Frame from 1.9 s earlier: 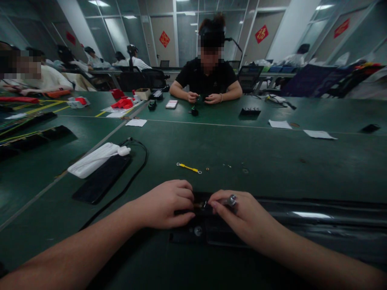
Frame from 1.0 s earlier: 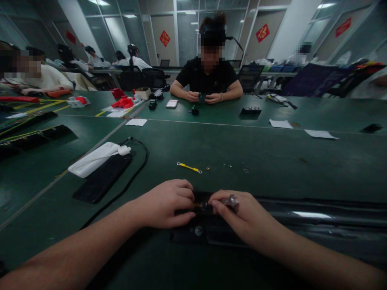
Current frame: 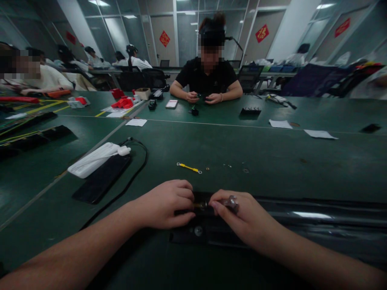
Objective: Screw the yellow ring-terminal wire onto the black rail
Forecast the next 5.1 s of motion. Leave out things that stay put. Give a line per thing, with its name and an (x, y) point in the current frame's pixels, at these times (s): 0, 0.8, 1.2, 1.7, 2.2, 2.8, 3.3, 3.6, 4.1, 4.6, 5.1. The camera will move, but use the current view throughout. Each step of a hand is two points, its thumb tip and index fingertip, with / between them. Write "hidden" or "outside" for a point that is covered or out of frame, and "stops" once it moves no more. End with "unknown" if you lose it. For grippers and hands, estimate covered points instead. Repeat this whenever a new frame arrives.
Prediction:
small silver wrench: (224, 203) (225, 203) (225, 203) (225, 200) (229, 195) (229, 199) (225, 201) stops
right hand: (214, 203)/(212, 212) (215, 202)/(210, 211) (215, 203)/(211, 212) (216, 200)/(211, 206) (220, 194)/(221, 206) (217, 197)/(214, 205) (214, 202)/(209, 205) stops

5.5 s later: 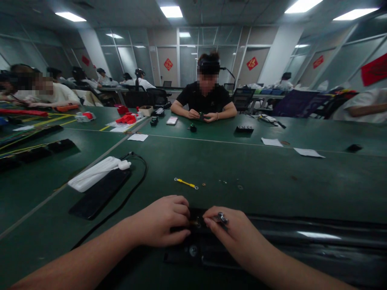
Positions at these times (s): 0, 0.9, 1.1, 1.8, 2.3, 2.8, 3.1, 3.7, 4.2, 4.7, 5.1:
long black rail: (291, 245) (308, 249) (313, 250) (301, 234) (304, 238) (298, 239) (293, 246) (299, 245) stops
right hand: (208, 219)/(203, 225) (207, 221)/(202, 227) (208, 220)/(203, 227) (207, 222)/(202, 227) (208, 227)/(200, 228) (206, 224)/(202, 228) (210, 224)/(205, 225) (214, 218)/(208, 219) stops

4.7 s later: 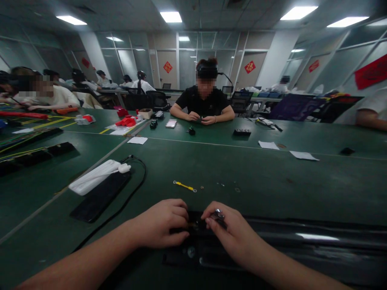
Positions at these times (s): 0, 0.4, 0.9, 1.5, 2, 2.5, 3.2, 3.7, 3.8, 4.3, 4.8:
small silver wrench: (213, 216) (214, 216) (214, 217) (213, 207) (213, 189) (214, 186) (212, 182) (216, 183) (216, 185) (214, 187) (213, 188)
long black rail: (289, 246) (289, 247) (289, 247) (290, 240) (287, 222) (282, 219) (282, 217) (277, 217) (274, 216) (266, 212) (264, 213)
yellow ring-terminal wire: (191, 225) (191, 226) (191, 225) (191, 220) (192, 202) (193, 199) stops
left hand: (188, 237)/(189, 237) (188, 237)/(190, 236) (188, 236)/(189, 237) (189, 232)/(188, 230) (190, 208)/(189, 206) (187, 205)/(191, 204) stops
right hand: (210, 220)/(206, 223) (209, 219)/(205, 222) (210, 220)/(205, 222) (209, 211)/(205, 214) (208, 192)/(206, 193) (208, 189)/(206, 190) (204, 186)/(202, 191) (209, 182)/(207, 189) (210, 185)/(208, 189) (207, 186)/(205, 190) (206, 188)/(204, 191)

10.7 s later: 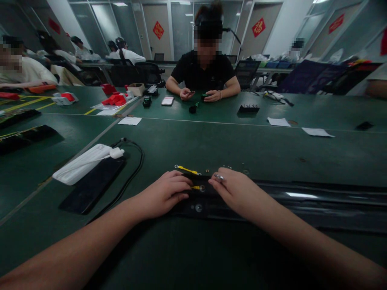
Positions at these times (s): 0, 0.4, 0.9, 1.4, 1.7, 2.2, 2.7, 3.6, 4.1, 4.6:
small silver wrench: (218, 178) (221, 177) (217, 188) (230, 180) (228, 183) (225, 181) (226, 182) (226, 182) (226, 184) (228, 179)
right hand: (211, 180)/(212, 188) (209, 177)/(208, 192) (208, 187)/(200, 188) (220, 182)/(211, 181) (220, 186)/(210, 183) (217, 184)/(208, 182) (217, 185)/(207, 183) (218, 186)/(207, 184) (217, 187)/(207, 186) (219, 182)/(210, 182)

